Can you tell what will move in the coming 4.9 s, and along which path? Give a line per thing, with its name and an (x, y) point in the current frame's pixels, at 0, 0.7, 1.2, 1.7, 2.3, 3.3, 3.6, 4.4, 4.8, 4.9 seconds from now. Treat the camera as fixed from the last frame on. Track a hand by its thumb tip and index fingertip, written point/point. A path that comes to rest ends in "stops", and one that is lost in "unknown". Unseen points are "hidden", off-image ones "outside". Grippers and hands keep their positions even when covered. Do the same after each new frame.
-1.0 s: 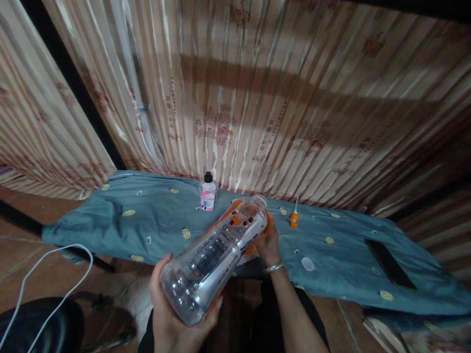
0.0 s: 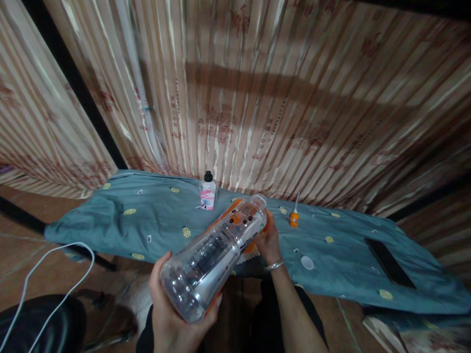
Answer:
left hand: (214, 288)/(170, 255) (214, 287)/(169, 254) (213, 286)/(168, 252) (215, 285)/(166, 250) (213, 286)/(170, 252) (211, 288)/(168, 255) (212, 285)/(167, 255) (217, 277)/(169, 246) (227, 268)/(166, 240) (218, 274)/(164, 245)

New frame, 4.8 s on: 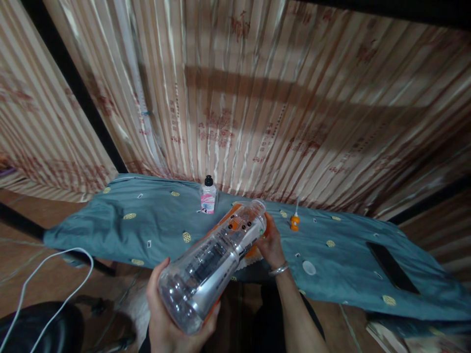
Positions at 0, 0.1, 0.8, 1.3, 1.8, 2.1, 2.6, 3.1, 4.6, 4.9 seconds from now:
left hand: (228, 276)/(166, 247) (219, 282)/(164, 253) (213, 290)/(167, 256) (213, 289)/(166, 256) (214, 291)/(168, 258) (214, 289)/(169, 256) (213, 291)/(168, 257) (213, 288)/(168, 255) (213, 293)/(165, 260) (214, 291)/(168, 259)

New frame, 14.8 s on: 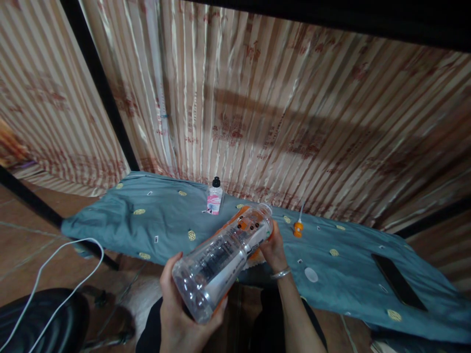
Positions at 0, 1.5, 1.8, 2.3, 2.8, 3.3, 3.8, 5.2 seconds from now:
right hand: (249, 233)/(259, 219) (251, 229)/(259, 219) (250, 232)/(260, 218) (251, 230)/(259, 218) (252, 229)/(259, 218) (260, 222)/(259, 217) (261, 222)/(260, 218) (252, 228)/(259, 218)

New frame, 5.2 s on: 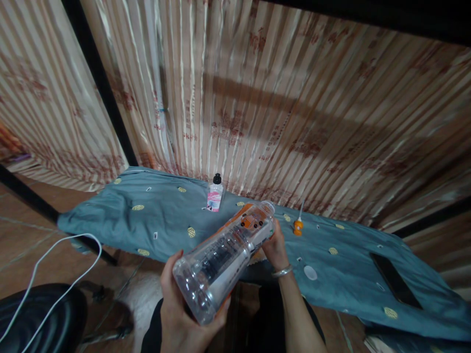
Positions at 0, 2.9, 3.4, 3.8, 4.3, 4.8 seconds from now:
right hand: (253, 226)/(260, 216) (258, 224)/(262, 217) (264, 220)/(263, 217) (255, 227)/(262, 217) (267, 217)/(261, 215) (252, 229)/(260, 216)

